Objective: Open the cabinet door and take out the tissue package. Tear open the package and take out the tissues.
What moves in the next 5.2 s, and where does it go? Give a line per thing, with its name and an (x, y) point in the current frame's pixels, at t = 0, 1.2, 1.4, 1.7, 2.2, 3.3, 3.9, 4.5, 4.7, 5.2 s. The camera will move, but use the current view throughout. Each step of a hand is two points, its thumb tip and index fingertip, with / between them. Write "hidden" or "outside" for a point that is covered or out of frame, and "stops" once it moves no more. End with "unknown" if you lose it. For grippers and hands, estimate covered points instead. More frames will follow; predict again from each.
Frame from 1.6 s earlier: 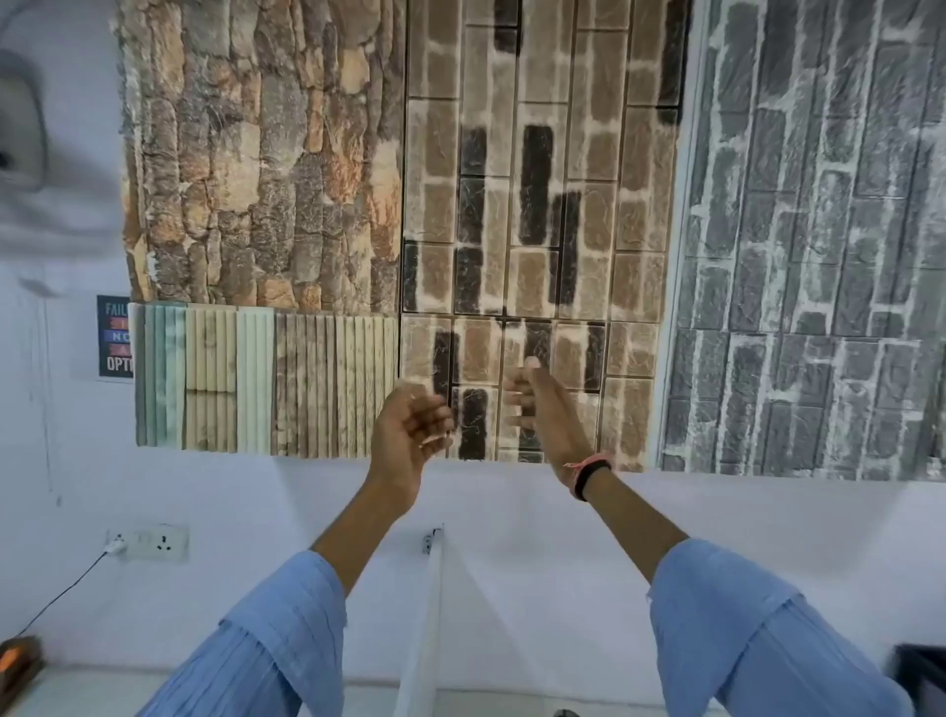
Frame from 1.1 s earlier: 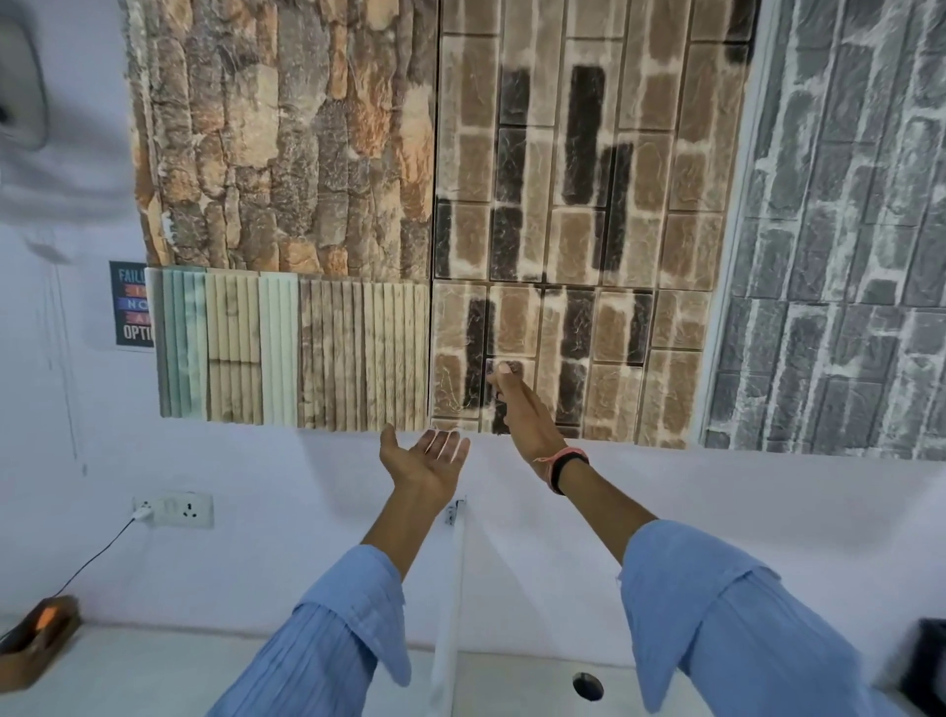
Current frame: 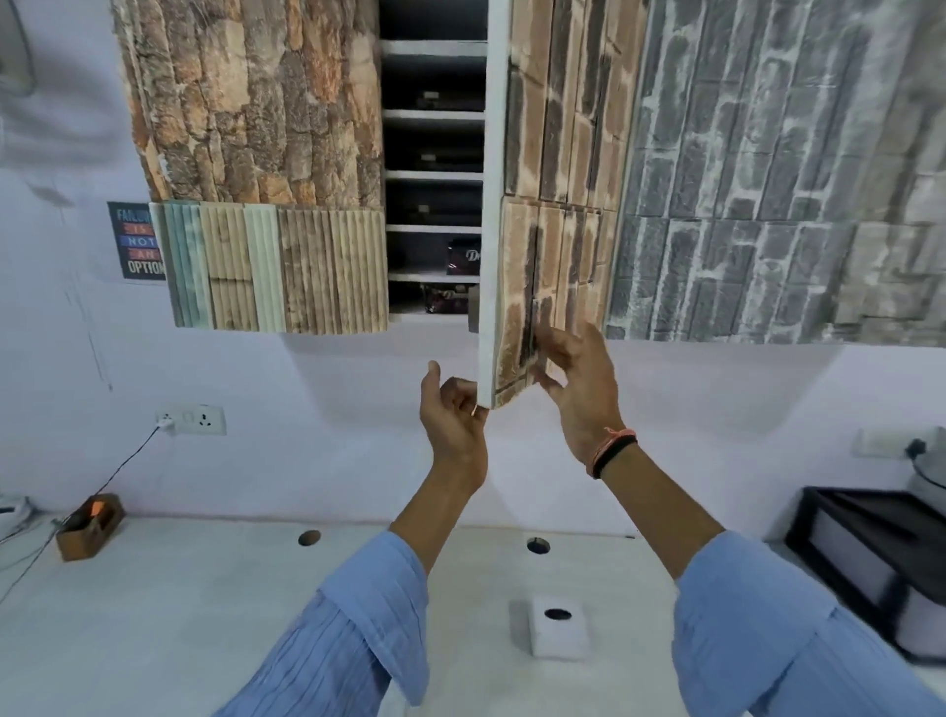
brown brick-patterned cabinet door: (559, 163) (718, 211) (718, 211) (718, 211) (718, 211) (718, 211) (718, 211) hidden hidden hidden
black and clear Dove tissue wrapper: (446, 299) (446, 299) (446, 299) (446, 299) (454, 297) (448, 341) (475, 462) (493, 545) (505, 569) (482, 619)
stack of white tissues: hidden hidden hidden hidden hidden (453, 324) (483, 438) (491, 507) (502, 526) (544, 554)
left hand: (443, 368)/(477, 394) (489, 325)/(529, 339) (431, 313)/(467, 326) (399, 302)/(431, 314) (384, 315)/(417, 326) (397, 360)/(435, 364) (471, 473)/(465, 468) (480, 540)/(475, 541) (490, 562)/(484, 564) (469, 609)/(456, 608)

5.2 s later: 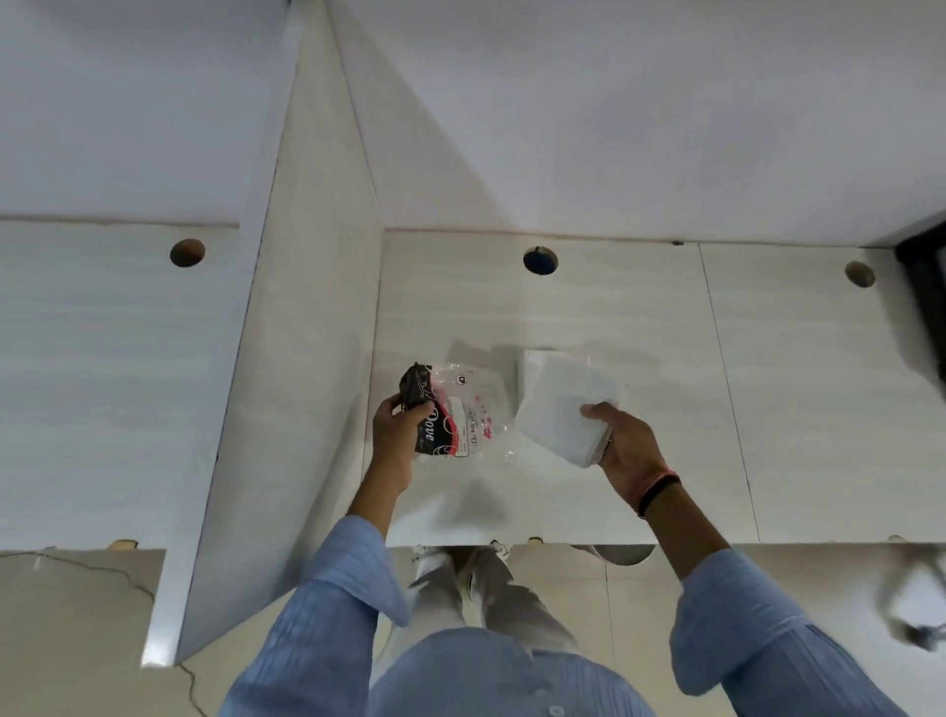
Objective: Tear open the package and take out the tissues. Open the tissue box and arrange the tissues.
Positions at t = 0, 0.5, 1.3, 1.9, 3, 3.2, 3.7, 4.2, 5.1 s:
black and clear Dove tissue wrapper: (454, 411) (436, 426) stops
stack of white tissues: (568, 408) (496, 421) (435, 424) stops
white tissue box with oval slot: (550, 367) (550, 367) (550, 367) (550, 367) (514, 405) (513, 413) (533, 407) (546, 421) (546, 429)
gray square tissue box lid: hidden hidden hidden hidden (491, 407) (490, 415) (472, 401) (453, 411) (458, 411)
left hand: (433, 407)/(416, 395) (406, 430)/(412, 421) (426, 424)/(412, 423) (431, 443)/(431, 427) (499, 400)/(504, 406) (498, 409)/(501, 412) (463, 389)/(478, 391) (440, 396)/(452, 396) (446, 394)/(456, 395)
right hand: (579, 413)/(577, 402) (514, 422)/(511, 420) (455, 433)/(466, 422) (525, 401)/(533, 389) (535, 427)/(525, 409) (534, 433)/(524, 418) (561, 421)/(540, 419) (573, 443)/(541, 437) (553, 469)/(554, 462)

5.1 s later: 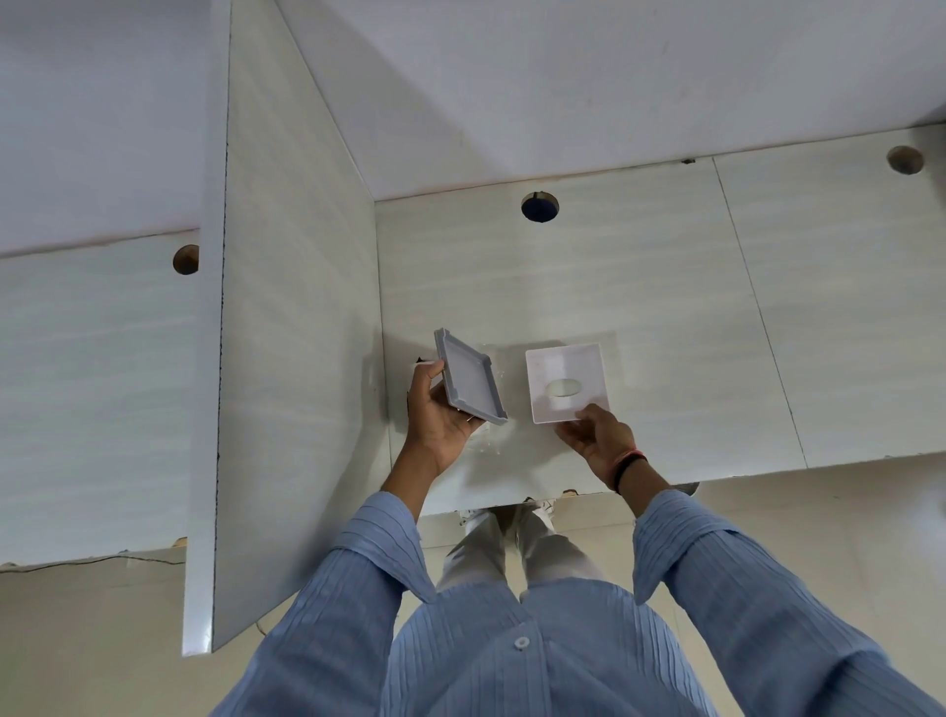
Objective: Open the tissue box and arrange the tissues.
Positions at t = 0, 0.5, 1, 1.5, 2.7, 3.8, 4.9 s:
stack of white tissues: (434, 391) (434, 391) (434, 391) (434, 391) (434, 391) (439, 386) (485, 362)
gray square tissue box lid: (470, 377) (476, 370) (524, 326) (527, 304) stops
left hand: (453, 362)/(467, 361) (452, 362)/(475, 361) (434, 370)/(442, 367) (429, 380)/(440, 381) (427, 399)/(421, 384) (450, 404)/(428, 395) (481, 363)/(474, 352)
right hand: (577, 421)/(579, 414) (578, 393)/(564, 425) (540, 358)/(540, 360) (542, 327)/(554, 326) (590, 380)/(600, 353) (499, 433)/(476, 411) (527, 317)/(515, 334)

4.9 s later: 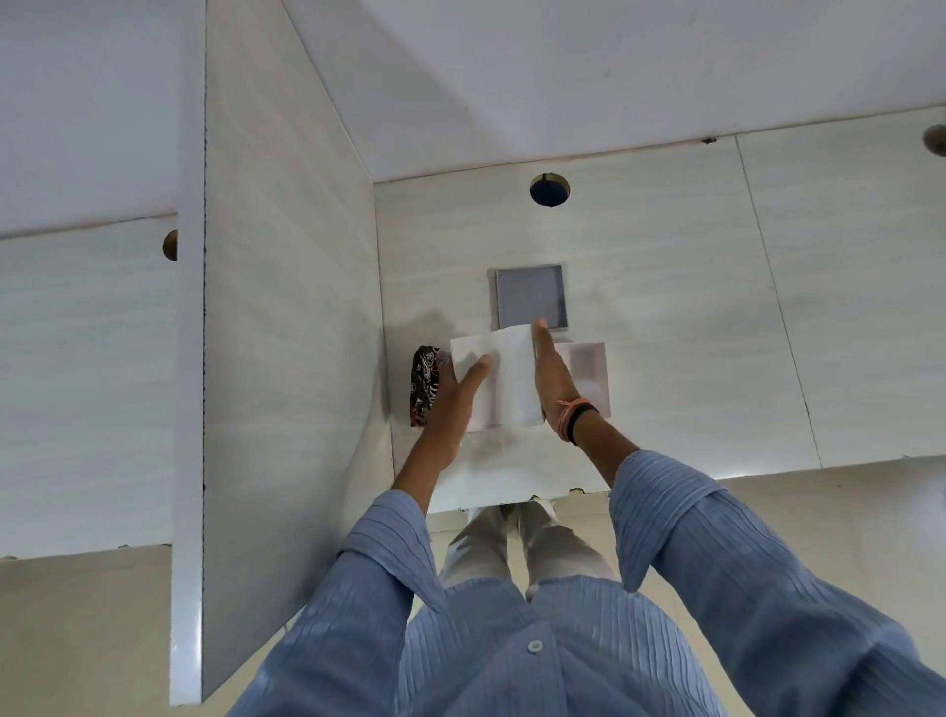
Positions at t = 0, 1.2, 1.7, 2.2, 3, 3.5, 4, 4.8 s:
stack of white tissues: (498, 378) (493, 377) (535, 378) (574, 376) (567, 382) stops
left hand: (489, 362)/(480, 349) (440, 349)/(472, 356) (508, 339)/(502, 357) (544, 374)/(551, 363) (538, 379)/(538, 370) (546, 389)/(549, 374) (548, 392)/(551, 375) (530, 395)/(536, 384)
right hand: (538, 315)/(523, 330) (522, 341)/(516, 329) (565, 367)/(553, 365) (605, 378)/(599, 387) (596, 385)/(601, 384) (599, 394)/(587, 371) (598, 401)/(591, 388) (600, 406)/(591, 383)

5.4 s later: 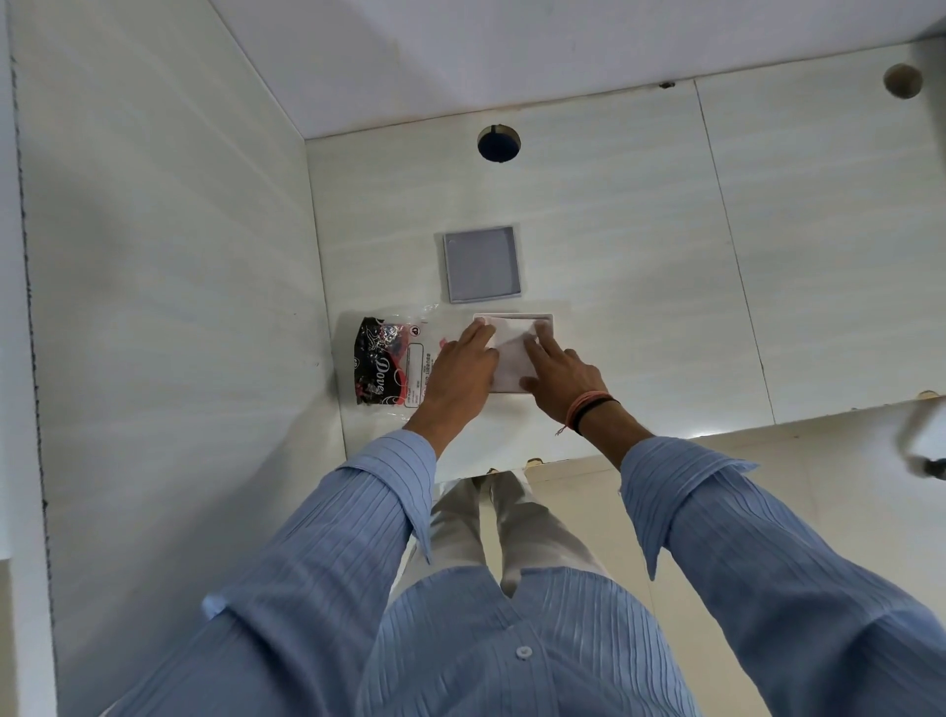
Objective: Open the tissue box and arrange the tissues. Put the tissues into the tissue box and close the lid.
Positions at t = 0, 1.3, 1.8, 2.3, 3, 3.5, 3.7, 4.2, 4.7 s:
gray square tissue box lid: (482, 265) (482, 265) (482, 265) (484, 255) (519, 298) (518, 344) stops
left hand: (481, 373)/(485, 362) (489, 365)/(488, 342) (472, 318)/(479, 309) (449, 297)/(456, 293) (474, 272)/(481, 286) (486, 345)/(482, 346) (489, 349)/(483, 358) (487, 348)/(480, 363) (483, 351)/(481, 366)
right hand: (526, 381)/(529, 339) (534, 375)/(528, 334) (539, 358)/(537, 338) (542, 349)/(538, 336) (557, 304)/(552, 297) (558, 343)/(557, 348) (559, 353)/(556, 360) (557, 355)/(557, 369) (554, 353)/(550, 345)

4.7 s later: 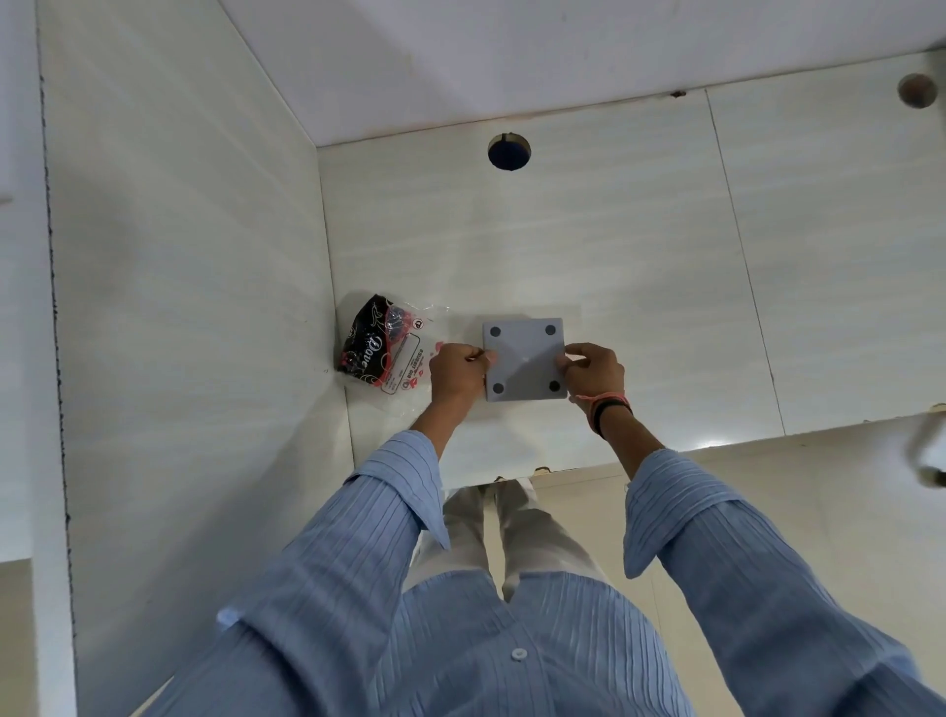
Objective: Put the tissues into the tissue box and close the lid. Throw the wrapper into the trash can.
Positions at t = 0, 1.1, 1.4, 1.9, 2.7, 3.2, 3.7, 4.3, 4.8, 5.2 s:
black and clear Dove tissue wrapper: (387, 344) (387, 344) (387, 344) (387, 344) (429, 374) (473, 405) (472, 421) (506, 514) (548, 561) (631, 545)
left hand: (492, 359)/(490, 374) (507, 323)/(516, 325) (508, 322)/(516, 327) (505, 323)/(509, 335) (382, 351)/(393, 349) (452, 358)/(479, 370) (459, 419)/(459, 401) (494, 502)/(490, 462) (531, 551)/(539, 527) (607, 547)/(626, 526)
right hand: (563, 362)/(559, 354) (580, 335)/(578, 304) (582, 330)/(576, 301) (585, 327)/(576, 298) (491, 374)/(496, 372) (482, 402)/(478, 395) (493, 392)/(482, 409) (521, 491)/(525, 476) (554, 590)/(548, 547) (634, 547)/(641, 534)

